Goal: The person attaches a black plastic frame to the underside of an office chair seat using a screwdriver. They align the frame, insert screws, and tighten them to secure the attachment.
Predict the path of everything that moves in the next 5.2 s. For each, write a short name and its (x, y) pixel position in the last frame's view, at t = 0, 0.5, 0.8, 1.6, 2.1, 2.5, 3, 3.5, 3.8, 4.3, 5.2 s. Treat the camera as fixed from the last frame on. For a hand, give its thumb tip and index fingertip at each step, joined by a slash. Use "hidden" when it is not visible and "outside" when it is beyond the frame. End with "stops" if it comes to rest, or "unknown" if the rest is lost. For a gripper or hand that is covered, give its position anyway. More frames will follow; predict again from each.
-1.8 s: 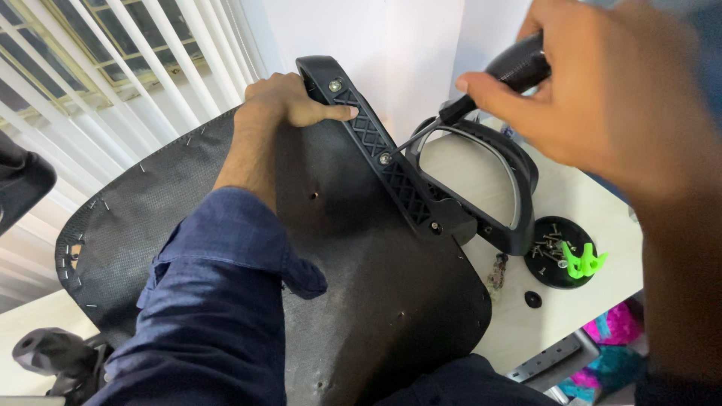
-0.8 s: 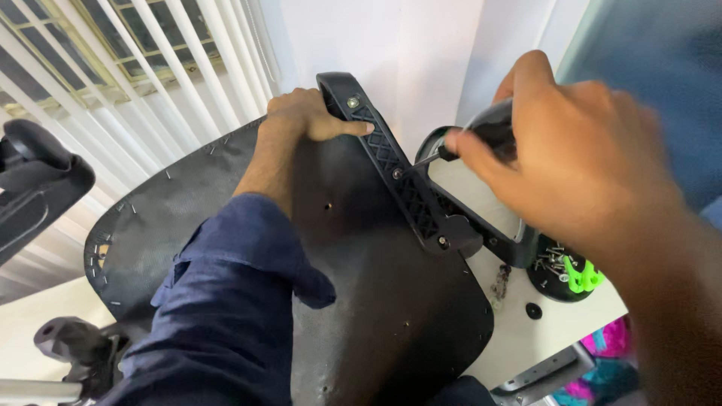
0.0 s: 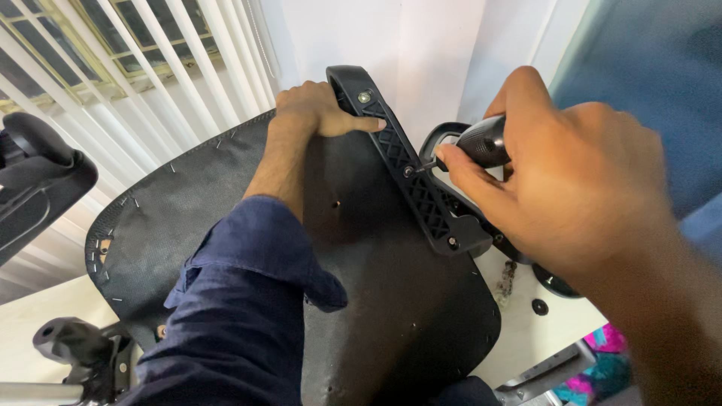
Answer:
black-handled screwdriver: (472, 147) (477, 138) (480, 144) (486, 133) (490, 127) (497, 133) (498, 142) (496, 137) (503, 137) (491, 155) (506, 145)
silver screw: (408, 171) (408, 173) (412, 173) (414, 173) (412, 174) (415, 175) (424, 172) (425, 174) (431, 175) (431, 175) (422, 173)
right hand: (460, 161)/(513, 132) (487, 160)/(507, 101) (476, 160)/(502, 114) (498, 154)/(519, 108) (491, 145)/(531, 75) (512, 127)/(573, 103) (501, 160)/(542, 117) (519, 164)/(531, 115) (510, 150)/(562, 104) (497, 176)/(520, 120) (493, 129)/(550, 116)

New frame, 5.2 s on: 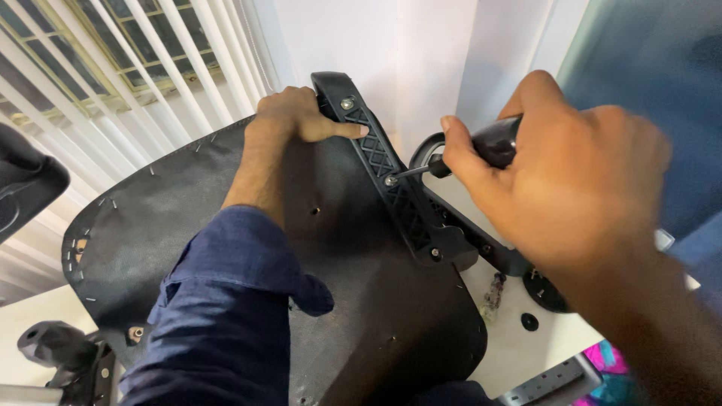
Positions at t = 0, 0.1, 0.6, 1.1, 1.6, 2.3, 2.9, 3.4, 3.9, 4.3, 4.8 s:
black-handled screwdriver: (472, 153) (467, 151) (474, 154) (467, 160) (466, 163) (466, 169) (457, 181) (475, 166) (471, 161) (474, 162) (472, 174)
left hand: (363, 143)/(316, 121) (363, 143)/(315, 122) (364, 139)/(315, 121) (364, 125)/(313, 122) stops
right hand: (458, 137)/(514, 125) (448, 161)/(503, 127) (467, 147)/(522, 129) (466, 182)/(492, 131) (462, 186)/(498, 141) (459, 189)/(499, 146) (462, 212)/(475, 155) (477, 164)/(524, 154) (480, 179)/(515, 136) (474, 192)/(521, 135) (466, 182)/(519, 156)

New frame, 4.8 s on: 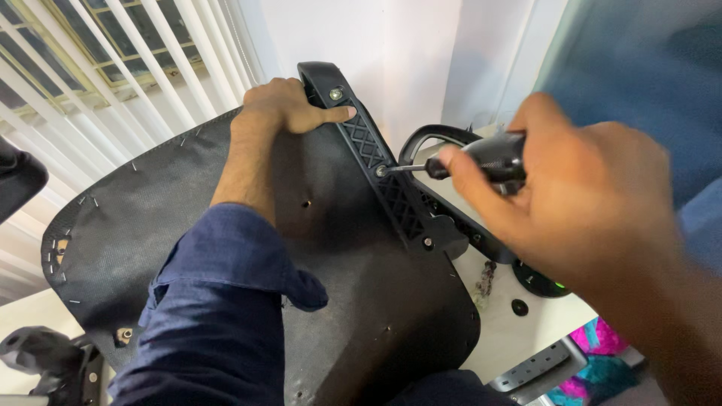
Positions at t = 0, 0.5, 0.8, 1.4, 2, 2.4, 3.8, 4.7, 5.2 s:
black-handled screwdriver: (465, 161) (452, 152) (464, 147) (478, 144) (480, 157) (469, 157) (479, 152) (483, 138) (483, 139)
right hand: (459, 170)/(512, 142) (458, 179)/(482, 127) (459, 138)/(515, 125) (487, 140)/(542, 126) (489, 168)/(547, 138) (462, 170)/(512, 138) (491, 152)/(532, 151) (481, 130)/(539, 115) (490, 164)/(518, 117)

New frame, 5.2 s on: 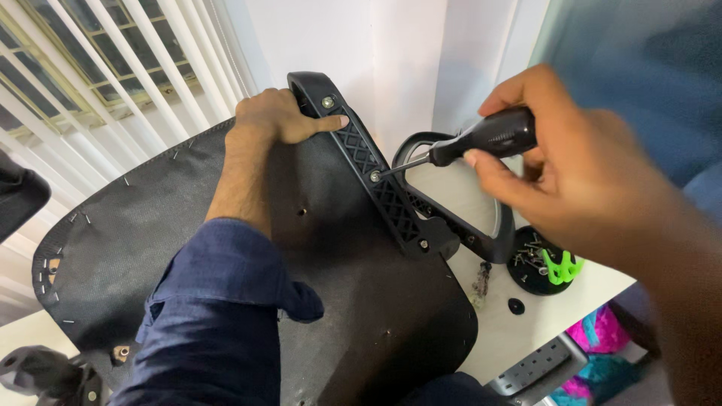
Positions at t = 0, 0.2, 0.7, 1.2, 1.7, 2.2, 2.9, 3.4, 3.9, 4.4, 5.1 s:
black-handled screwdriver: (467, 143) (481, 141) (444, 50) (423, 39) (412, 27) outside outside (399, 13) (401, 23) (382, 24) (395, 23)
left hand: (346, 127)/(293, 117) (347, 126)/(294, 119) (349, 121)/(295, 120) (340, 108)/(291, 120) (339, 104)/(291, 116) (338, 101)/(287, 105) (338, 98)/(289, 111) (340, 99)/(287, 110) (318, 96)/(288, 112) stops
right hand: (475, 168)/(500, 121) (492, 155)/(515, 111) (473, 48)/(495, 16) (449, 42)/outside (426, 21)/outside outside (404, 10)/outside (402, 2)/outside (427, 21)/outside (403, 24)/outside (418, 27)/outside

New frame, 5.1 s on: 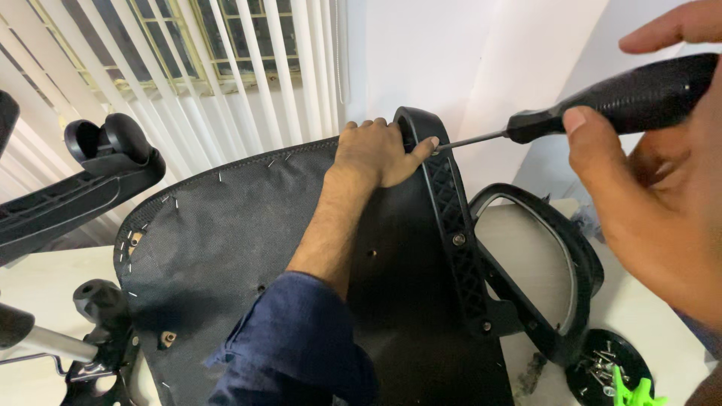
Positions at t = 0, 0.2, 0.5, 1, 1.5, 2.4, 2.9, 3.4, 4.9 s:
black-handled screwdriver: (566, 117) (565, 125) (585, 114) (587, 96) (612, 103) (602, 123) (600, 111) (600, 119) (592, 144)
silver screw: (434, 150) (438, 150) (457, 144) (473, 137) (484, 138) (470, 142) (472, 141) (466, 143) (466, 146)
right hand: (595, 131)/(643, 60) (581, 106)/(629, 69) (595, 120)/(685, 45) (583, 122)/(638, 36) (602, 113)/(699, 38) (620, 109)/(698, 96) (607, 118)/(667, 66) (613, 118)/(696, 93) (611, 155)/(671, 114)

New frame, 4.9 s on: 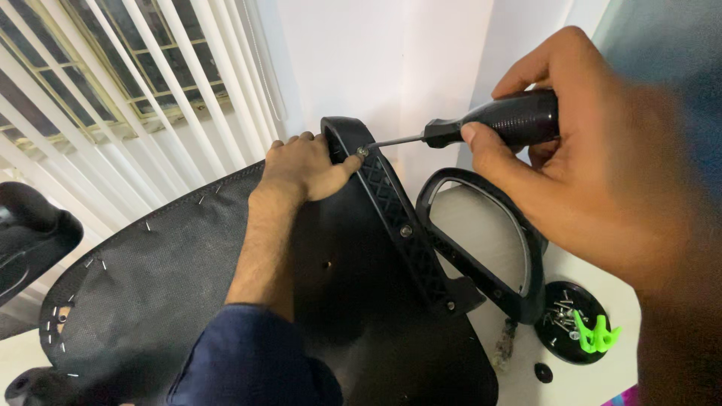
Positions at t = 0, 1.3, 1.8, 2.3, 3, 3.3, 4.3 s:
black-handled screwdriver: (467, 129) (452, 107) (474, 100) (480, 108) (460, 112) (456, 111) (460, 88)
left hand: (362, 155)/(318, 151) (366, 167)/(322, 164) (370, 165)/(322, 164) (371, 165)/(324, 163) (373, 157)/(322, 168) stops
right hand: (484, 136)/(519, 91) (449, 118)/(481, 73) (481, 90)/(532, 23) (499, 74)/(553, 78) (464, 110)/(508, 51) (458, 104)/(501, 46) (467, 78)/(490, 30)

